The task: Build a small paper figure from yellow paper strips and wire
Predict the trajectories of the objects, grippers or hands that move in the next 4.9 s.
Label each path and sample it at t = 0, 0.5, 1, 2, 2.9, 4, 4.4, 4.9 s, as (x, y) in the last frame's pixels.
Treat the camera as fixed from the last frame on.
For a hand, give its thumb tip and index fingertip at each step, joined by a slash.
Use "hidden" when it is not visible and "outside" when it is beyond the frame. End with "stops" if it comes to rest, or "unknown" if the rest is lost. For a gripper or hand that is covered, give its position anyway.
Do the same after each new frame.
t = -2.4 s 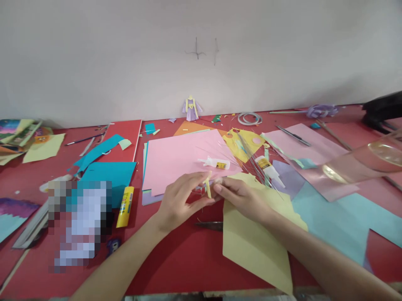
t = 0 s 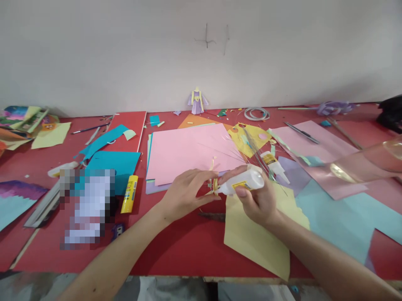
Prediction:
white glue bottle with yellow label: (242, 181) (240, 189) (241, 185) (244, 193) (249, 185) (240, 174) (242, 169) (242, 169)
left hand: (221, 198)/(217, 176) (222, 199)/(217, 176) (223, 202)/(220, 176) (222, 201)/(220, 175) (224, 208)/(222, 179) (219, 199)/(216, 169) (220, 204)/(213, 171) (222, 209)/(214, 172)
right hand: (232, 185)/(221, 180) (229, 194)/(225, 184) (229, 188)/(227, 182) (229, 198)/(229, 188) (236, 191)/(236, 179) (226, 171)/(222, 165) (220, 184)/(217, 189) (220, 189)/(215, 195)

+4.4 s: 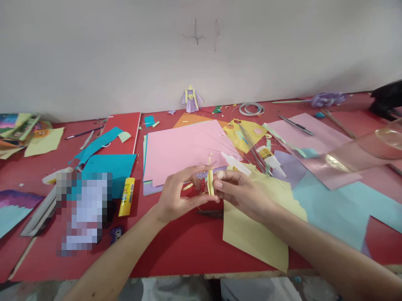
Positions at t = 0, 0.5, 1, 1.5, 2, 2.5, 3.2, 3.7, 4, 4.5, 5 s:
left hand: (216, 202)/(207, 169) (218, 207)/(207, 170) (217, 204)/(204, 168) (214, 198)/(208, 170) (212, 192)/(218, 176) (214, 190)/(216, 176) (207, 186)/(202, 193) (203, 182)/(200, 188) (204, 185)/(199, 189) (208, 187)/(198, 192) (209, 187)/(196, 190)
right hand: (214, 182)/(213, 186) (215, 186)/(210, 192) (220, 179)/(210, 191) (216, 176)/(213, 188) (216, 172)/(215, 183) (215, 175)/(216, 182) (211, 180)/(210, 187) (211, 178)/(211, 192) (210, 180)/(211, 189) (209, 182)/(214, 186) (210, 179)/(214, 182)

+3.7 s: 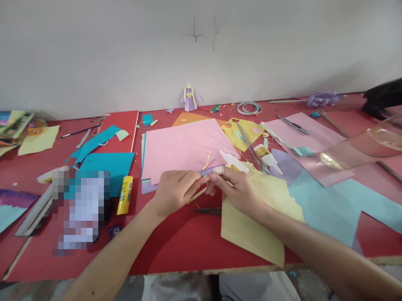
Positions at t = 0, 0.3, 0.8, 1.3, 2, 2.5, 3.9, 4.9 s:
small rolled yellow paper tube: hidden hidden hidden hidden (206, 178) (216, 160) hidden hidden
left hand: (203, 180)/(199, 185) (203, 182)/(198, 187) (207, 184)/(198, 190) (209, 184)/(196, 188) (204, 182)/(198, 184) (210, 187)/(210, 175) (204, 184)/(204, 179) (203, 182)/(204, 178)
right hand: (210, 175)/(210, 189) (209, 177)/(210, 186) (208, 180)/(213, 184) (210, 177)/(213, 179) (210, 176)/(211, 181) (223, 155)/(224, 165) (204, 186)/(212, 193) (205, 183)/(212, 190)

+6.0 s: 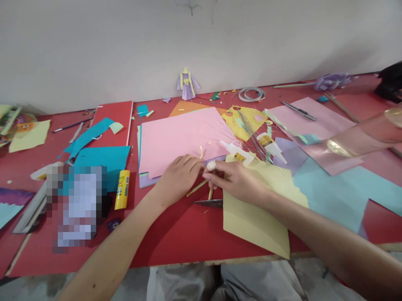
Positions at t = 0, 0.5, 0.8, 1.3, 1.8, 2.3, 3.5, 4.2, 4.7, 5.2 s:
right hand: (205, 175)/(212, 183) (204, 179)/(212, 185) (205, 177)/(213, 184) (205, 177)/(213, 184) (205, 178)/(212, 184) (205, 180)/(212, 185) (205, 182)/(214, 186) (206, 186)/(210, 190) (208, 180)/(213, 184) (210, 173)/(209, 175)

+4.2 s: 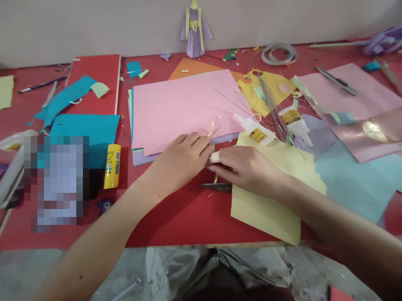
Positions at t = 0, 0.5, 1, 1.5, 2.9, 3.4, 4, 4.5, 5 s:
small rolled yellow paper tube: hidden hidden hidden hidden (234, 132) (233, 132) (227, 137) (228, 142) (228, 143)
thin silver wire piece: hidden hidden hidden (221, 134) (205, 140) (206, 137) (205, 134) (205, 139) (205, 139)
left hand: (206, 156)/(209, 151) (203, 152)/(207, 150) (202, 150)/(204, 148) (205, 144)/(210, 143) (220, 146)/(223, 140) (218, 140)/(216, 137) (217, 138)/(214, 135) (220, 145)/(220, 141) (219, 145)/(217, 141)
right hand: (213, 168)/(217, 172) (216, 160)/(221, 166) (220, 152)/(218, 154) (251, 122)/(253, 117) (229, 138)/(227, 127) (226, 142)/(226, 125) (218, 150)/(218, 126) (216, 153)/(214, 139) (215, 155)/(214, 145)

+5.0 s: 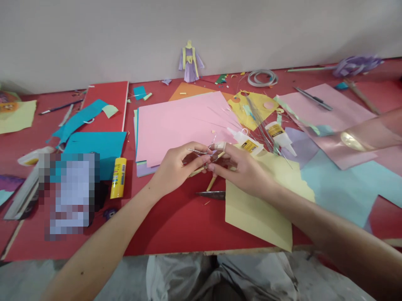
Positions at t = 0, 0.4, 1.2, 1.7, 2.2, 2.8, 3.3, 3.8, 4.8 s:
small rolled yellow paper tube: (219, 156) (221, 155) (227, 148) (228, 147) (228, 148) hidden hidden hidden hidden
thin silver wire piece: (200, 152) (200, 154) (201, 156) (201, 156) (201, 157) (199, 159) (200, 153) (200, 161) (198, 164)
left hand: (211, 157)/(210, 154) (211, 159)/(212, 158) (212, 162)/(211, 165) (212, 161)/(211, 164) (211, 163)/(211, 164) (213, 165)/(216, 166) (217, 162)/(212, 178) (216, 162)/(210, 177) (210, 163)/(203, 182)
right hand: (209, 165)/(208, 157) (209, 167)/(210, 163) (211, 168)/(209, 164) (211, 168)/(208, 164) (212, 168)/(210, 165) (211, 171)/(215, 170) (211, 167)/(216, 171) (213, 169)/(221, 173) (211, 172)/(220, 178)

